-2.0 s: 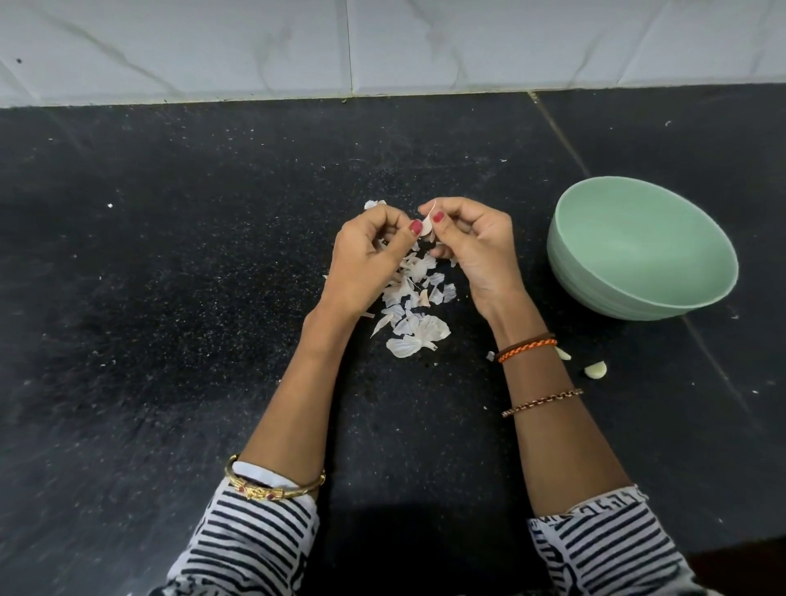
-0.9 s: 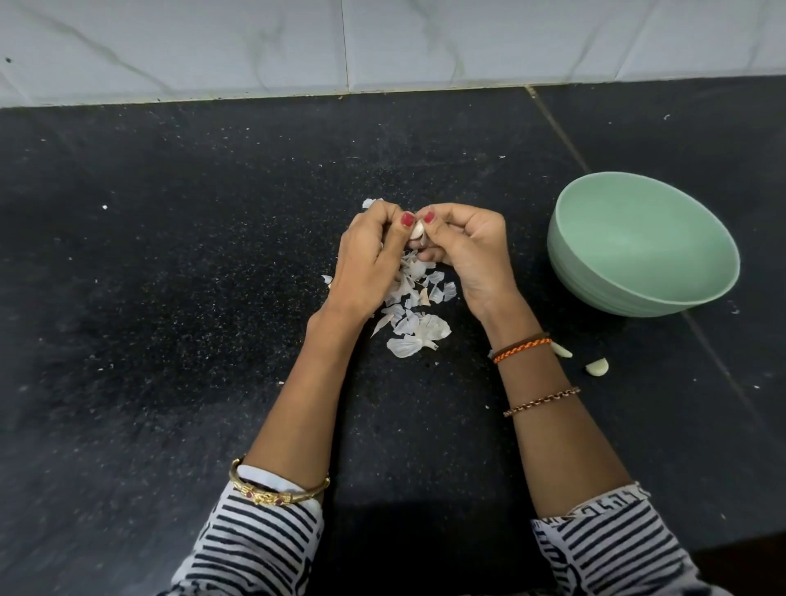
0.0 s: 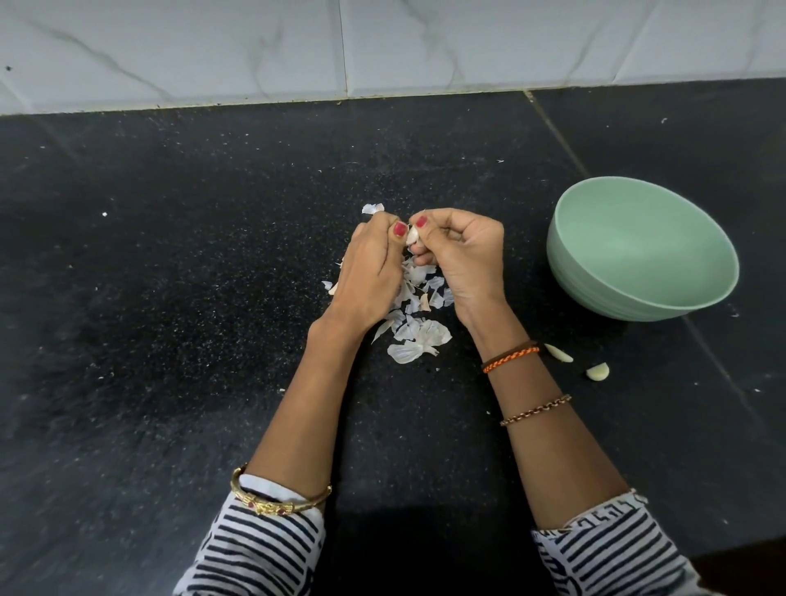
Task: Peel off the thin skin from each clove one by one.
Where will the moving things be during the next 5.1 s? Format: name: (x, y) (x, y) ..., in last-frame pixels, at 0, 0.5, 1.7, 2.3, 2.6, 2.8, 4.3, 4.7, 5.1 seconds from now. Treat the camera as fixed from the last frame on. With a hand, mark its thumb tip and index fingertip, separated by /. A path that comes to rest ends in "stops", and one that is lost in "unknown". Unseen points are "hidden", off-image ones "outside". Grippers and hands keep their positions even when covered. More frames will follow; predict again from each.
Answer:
garlic clove: (413, 235) (418, 236) (408, 221) (409, 212) (408, 217) (407, 220) (412, 223) (433, 208) (406, 218)
left hand: (401, 220)/(402, 246) (398, 209)/(402, 232) (396, 225)/(390, 203) (388, 209)/(396, 224) (403, 214)/(401, 216) (405, 216)/(400, 213) (412, 224)/(408, 229) (398, 226)/(407, 216) (400, 216)/(409, 207)
right hand: (414, 220)/(409, 222) (425, 219)/(422, 217) (408, 230)/(412, 205) (411, 226)/(410, 202) (407, 230)/(411, 201) (409, 230)/(408, 202) (409, 229)/(405, 211) (431, 216)/(428, 192) (411, 221)/(406, 202)

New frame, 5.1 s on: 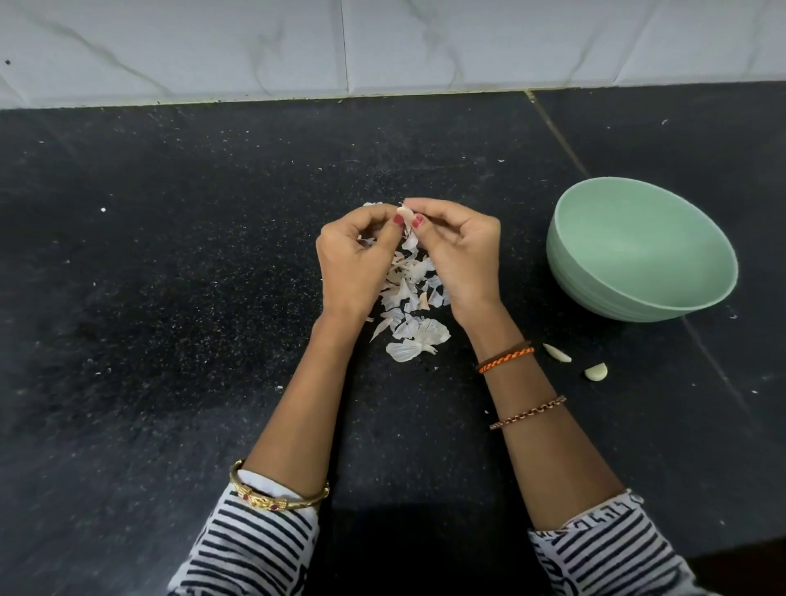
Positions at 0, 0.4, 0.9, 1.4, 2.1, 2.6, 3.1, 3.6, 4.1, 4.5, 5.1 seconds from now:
garlic clove: (407, 216) (400, 218) (402, 219) (405, 222) (423, 207) (409, 212) (416, 221) (411, 220) (407, 215) (416, 219) (417, 231)
left hand: (400, 214)/(409, 206) (397, 219)/(405, 213) (402, 221)/(408, 216) (402, 228)/(409, 219) (408, 216)/(412, 203) (400, 215)/(397, 213) (410, 219)/(402, 228) (397, 220)/(394, 217) (396, 218)/(390, 218) (410, 223)/(416, 228) (411, 232)/(413, 247)
right hand: (411, 219)/(406, 201) (413, 219)/(405, 204) (408, 220)/(403, 204) (412, 220)/(406, 200) (423, 215)/(413, 194) (427, 212)/(417, 202) (429, 218)/(419, 219) (429, 219)/(412, 214) (416, 219)/(409, 210) (424, 223)/(413, 217) (425, 214)/(419, 189)

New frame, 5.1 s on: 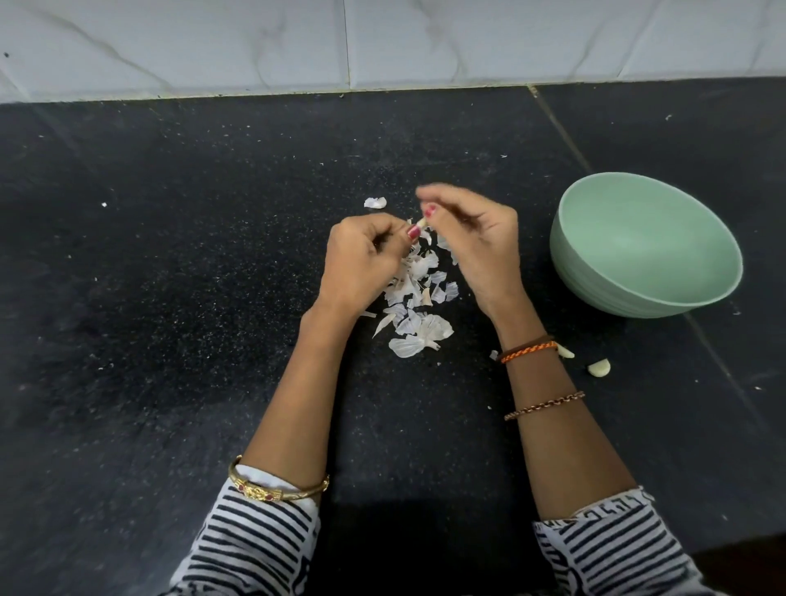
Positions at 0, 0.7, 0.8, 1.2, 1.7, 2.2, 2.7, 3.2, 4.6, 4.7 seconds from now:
garlic clove: (419, 226) (419, 224) (419, 226) (406, 229) (407, 233) (418, 226) (410, 213) (415, 213) (395, 203) (401, 207)
left hand: (413, 228)/(415, 243) (410, 216)/(416, 220) (409, 216)/(416, 215) (397, 214)/(405, 201) (395, 216)/(401, 202) (409, 223)/(410, 206) (396, 208)/(391, 186) (401, 212)/(403, 206) (380, 201)/(381, 199) (386, 203)/(384, 199)
right hand: (427, 209)/(421, 184) (425, 214)/(422, 206) (428, 211)/(424, 202) (419, 228)/(406, 225) (415, 234)/(407, 229) (427, 219)/(416, 217) (409, 221)/(417, 211) (415, 216)/(423, 207) (424, 209)/(413, 193) (418, 210)/(409, 200)

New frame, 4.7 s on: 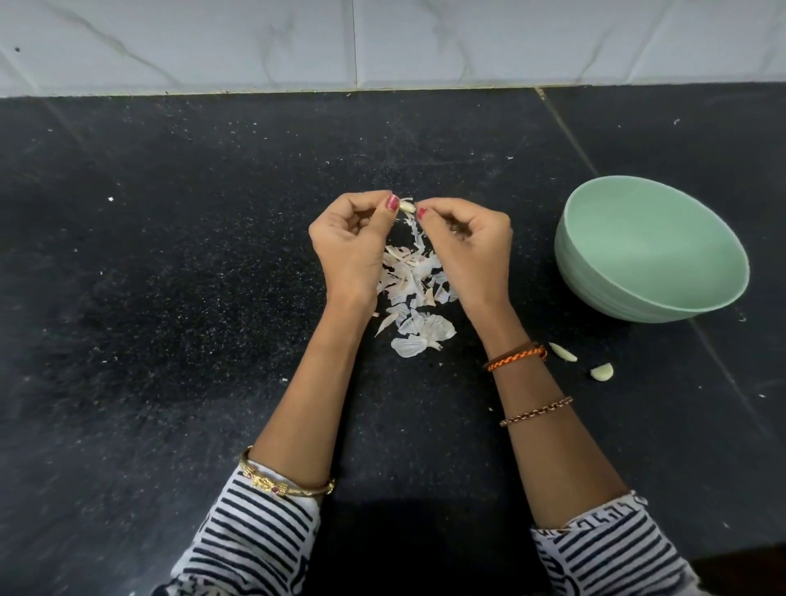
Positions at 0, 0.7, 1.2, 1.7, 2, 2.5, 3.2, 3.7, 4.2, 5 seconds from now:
left hand: (392, 202)/(391, 198) (406, 208)/(410, 206) (399, 207)/(401, 204) (401, 207)/(406, 208) (396, 205)/(399, 206) (400, 207)/(404, 207) (398, 207)/(401, 208) (406, 205)/(412, 208) (395, 203)/(396, 203) (393, 207)/(383, 202)
right hand: (423, 210)/(415, 200) (432, 210)/(417, 217) (417, 204)/(416, 202) (432, 202)/(422, 210) (419, 217)/(410, 217) (427, 217)/(418, 216) (414, 211)/(411, 205) (437, 204)/(426, 207) (416, 196)/(416, 206) (424, 209)/(413, 207)

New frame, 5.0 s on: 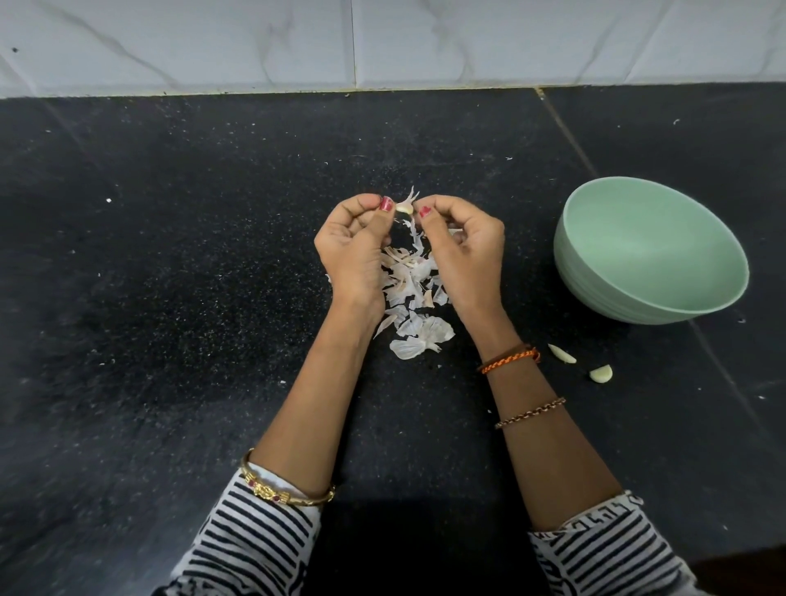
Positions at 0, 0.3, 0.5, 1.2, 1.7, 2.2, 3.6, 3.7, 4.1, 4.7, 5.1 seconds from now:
garlic clove: (404, 208) (408, 213) (411, 217) (403, 209) (405, 216) (404, 215) (408, 223) (407, 226) (449, 201) (423, 212) (415, 221)
left hand: (392, 209)/(382, 203) (394, 211)/(389, 205) (397, 210)/(396, 206) (393, 210)/(383, 206) (392, 213)/(384, 210) (391, 196)/(373, 186) (385, 212)/(357, 201) (385, 212)/(352, 202) (353, 201)/(347, 188) (416, 215)/(418, 194) (402, 203)/(412, 219)
right hand: (422, 210)/(411, 208) (419, 219)/(411, 217) (422, 221)/(414, 224) (446, 202)/(437, 202) (419, 202)/(409, 216) (412, 208)/(404, 210) (415, 219)/(404, 233) (420, 219)/(415, 256) (453, 187)/(436, 220) (429, 216)/(424, 205) (424, 222)/(417, 219)

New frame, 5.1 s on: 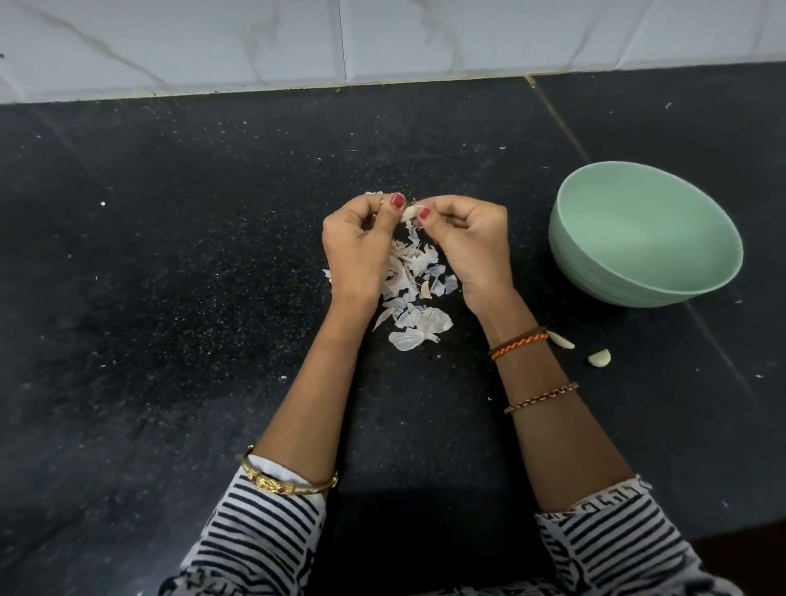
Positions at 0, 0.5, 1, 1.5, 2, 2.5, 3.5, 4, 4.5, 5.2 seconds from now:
garlic clove: (409, 213) (412, 207) (405, 208) (398, 206) (413, 205) (417, 202) (414, 197) (416, 202) (415, 204) (415, 210)
left hand: (395, 195)/(405, 210) (401, 193)/(411, 198) (394, 195)/(403, 193) (386, 196)/(394, 193) (370, 185)/(374, 175) (411, 199)/(414, 193) (381, 198)/(372, 171) (406, 196)/(410, 203) (405, 201)/(409, 218) (409, 213)/(416, 213)
right hand: (418, 213)/(411, 210) (417, 213)/(413, 200) (415, 210)/(415, 193) (409, 214)/(404, 198) (416, 204)/(407, 191) (418, 207)/(416, 204) (422, 204)/(418, 195) (414, 207)/(416, 191) (413, 212)/(412, 193) (418, 209)/(415, 184)

